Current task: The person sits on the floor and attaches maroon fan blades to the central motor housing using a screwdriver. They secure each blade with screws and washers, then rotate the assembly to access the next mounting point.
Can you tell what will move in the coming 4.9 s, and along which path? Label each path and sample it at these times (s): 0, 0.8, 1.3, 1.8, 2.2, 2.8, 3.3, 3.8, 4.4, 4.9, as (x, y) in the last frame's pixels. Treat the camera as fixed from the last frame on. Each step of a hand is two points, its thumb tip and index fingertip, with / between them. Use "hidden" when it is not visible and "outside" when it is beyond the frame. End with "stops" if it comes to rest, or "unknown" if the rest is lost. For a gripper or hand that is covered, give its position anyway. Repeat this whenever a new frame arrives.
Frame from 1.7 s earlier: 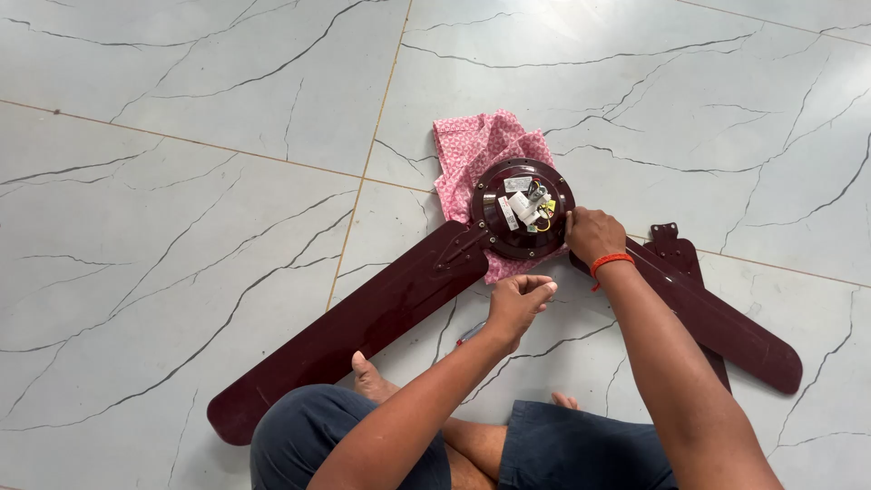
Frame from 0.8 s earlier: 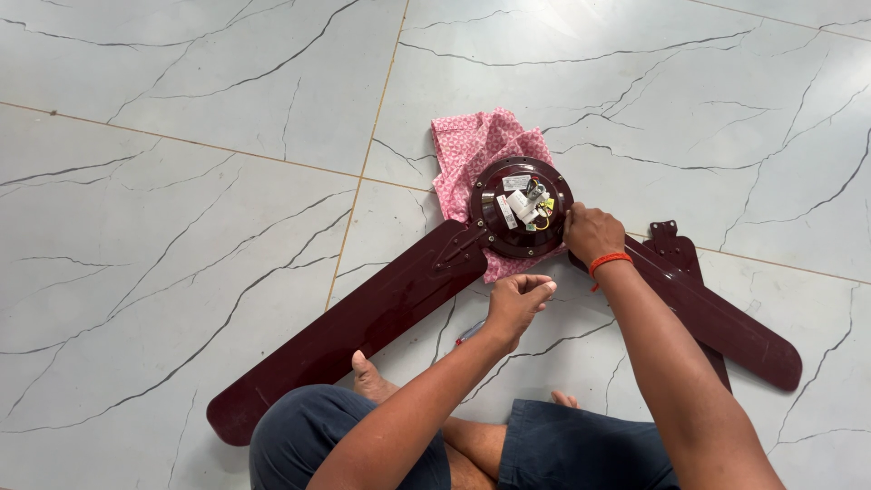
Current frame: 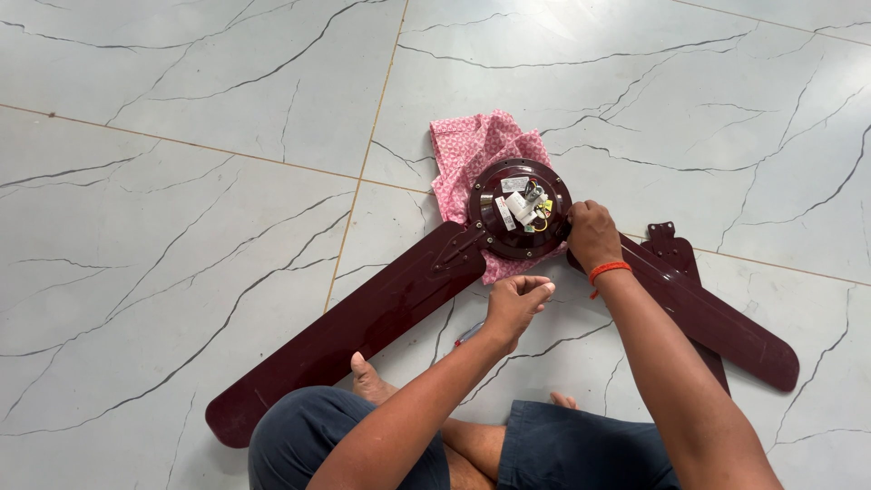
maroon fan blade: (694, 308) (694, 308) (694, 308) (696, 305) (702, 301) (704, 294) (706, 285) (706, 281) (690, 284) (690, 284)
right hand: (576, 220)/(574, 216) (570, 215)/(574, 215) (568, 216)/(573, 212) (556, 249)/(587, 213) (584, 277)/(598, 230) (620, 273)/(605, 229) (637, 263)/(614, 228) (638, 261)/(615, 227) (596, 233)/(600, 215) (573, 217)/(568, 217)

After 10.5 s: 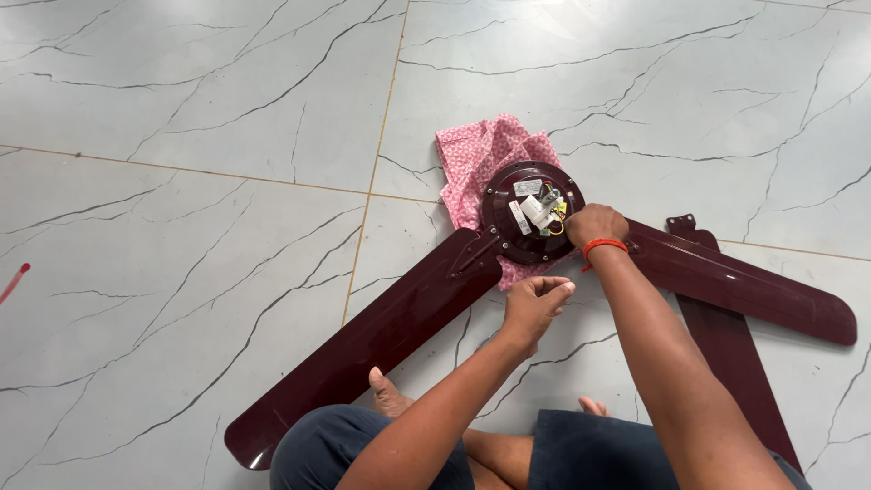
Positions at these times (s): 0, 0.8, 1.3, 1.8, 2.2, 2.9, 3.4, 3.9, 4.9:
clear screwdriver with red cap: hidden hidden hidden hidden hidden hidden (564, 317) (628, 212) (609, 213)
left hand: (571, 286)/(569, 287) (572, 286)/(570, 287) (572, 286)/(570, 287) (572, 284)/(570, 285) (565, 278)/(565, 278) (547, 271)/(547, 271) (542, 265)/(542, 266) (551, 269)/(549, 270) (557, 275)/(555, 275)
right hand: (576, 219)/(586, 227) (589, 227)/(590, 219) (588, 225)/(588, 220) (580, 226)/(584, 225) (581, 227)/(589, 222) (498, 346)/(501, 346) (554, 313)/(553, 299) (631, 217)/(646, 199) (617, 214)/(620, 201)

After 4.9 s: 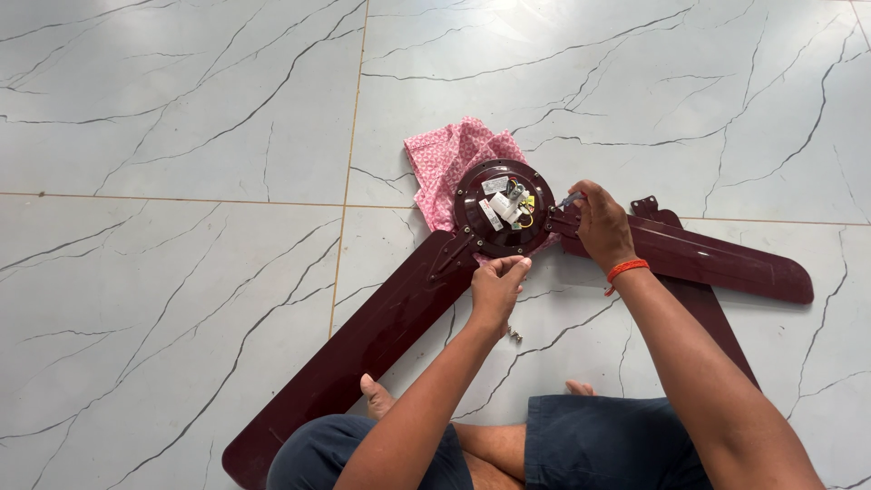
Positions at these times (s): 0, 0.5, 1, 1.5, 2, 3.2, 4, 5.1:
right hand: (578, 199)/(579, 186) (570, 196)/(571, 184) (576, 194)/(574, 192) (573, 197)/(588, 202) (565, 196)/(582, 202) (570, 209)/(581, 208) (565, 205)/(578, 204) (569, 202)/(574, 215)

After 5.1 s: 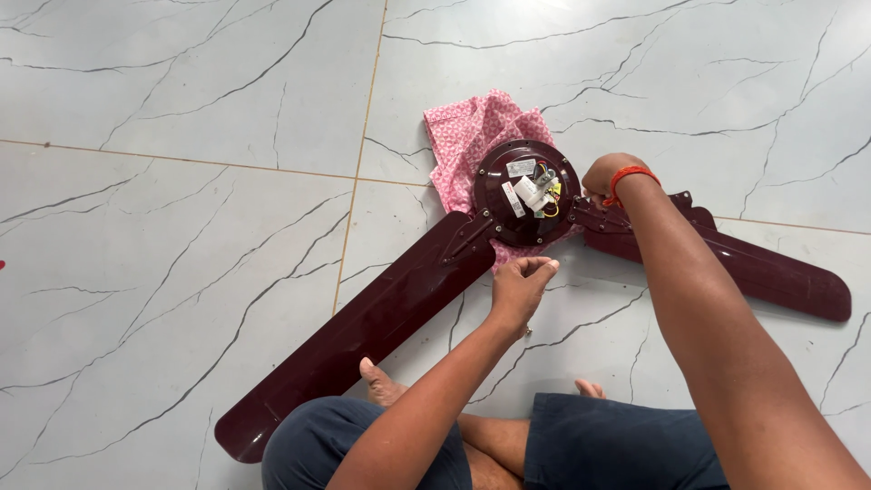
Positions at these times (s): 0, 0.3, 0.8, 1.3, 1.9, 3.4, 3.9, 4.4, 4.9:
clear screwdriver with red cap: (587, 196) (588, 195) (584, 198) hidden hidden (536, 385) stops
metal screw with washer: (529, 332) (529, 332) (529, 332) (529, 332) (529, 332) (529, 332) (550, 336) hidden hidden
left hand: (554, 265)/(551, 267) (554, 263)/(551, 265) (554, 264)/(550, 266) (554, 264)/(550, 266) (554, 260)/(552, 262) (533, 293)/(521, 285) (533, 330)/(535, 306) (534, 330)/(541, 312) (535, 331)/(544, 315)
right hand: (595, 194)/(599, 208) (602, 193)/(604, 191) (612, 198)/(614, 207) (593, 192)/(594, 190) (589, 193)/(593, 194) (559, 344)/(563, 334) (552, 336)/(549, 323) (546, 328)/(548, 329) (546, 326)/(546, 325)

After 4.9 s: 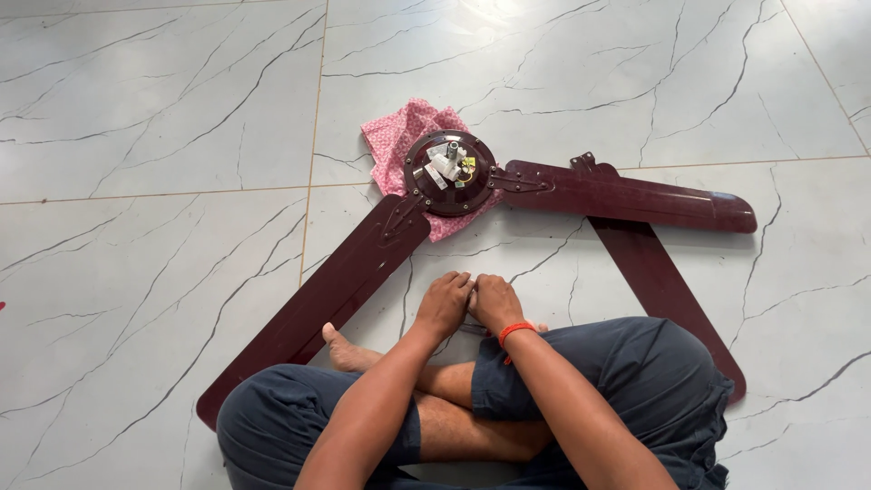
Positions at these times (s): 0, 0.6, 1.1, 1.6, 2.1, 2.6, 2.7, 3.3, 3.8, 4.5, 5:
metal screw with washer: hidden (471, 269) (486, 218) (483, 189) (481, 196) (481, 196) (481, 196) (481, 198) (482, 200) (481, 200) hidden
left hand: (465, 294)/(471, 279) (466, 276)/(469, 268) (478, 270)/(470, 256) (483, 277)/(476, 265) stops
right hand: (477, 290)/(479, 291) (472, 270)/(472, 273) (489, 222)/(487, 217) (490, 192)/(487, 188) (485, 197)/(481, 194) (487, 197)/(482, 194) (486, 197)/(482, 195) (484, 199)/(483, 198) stops

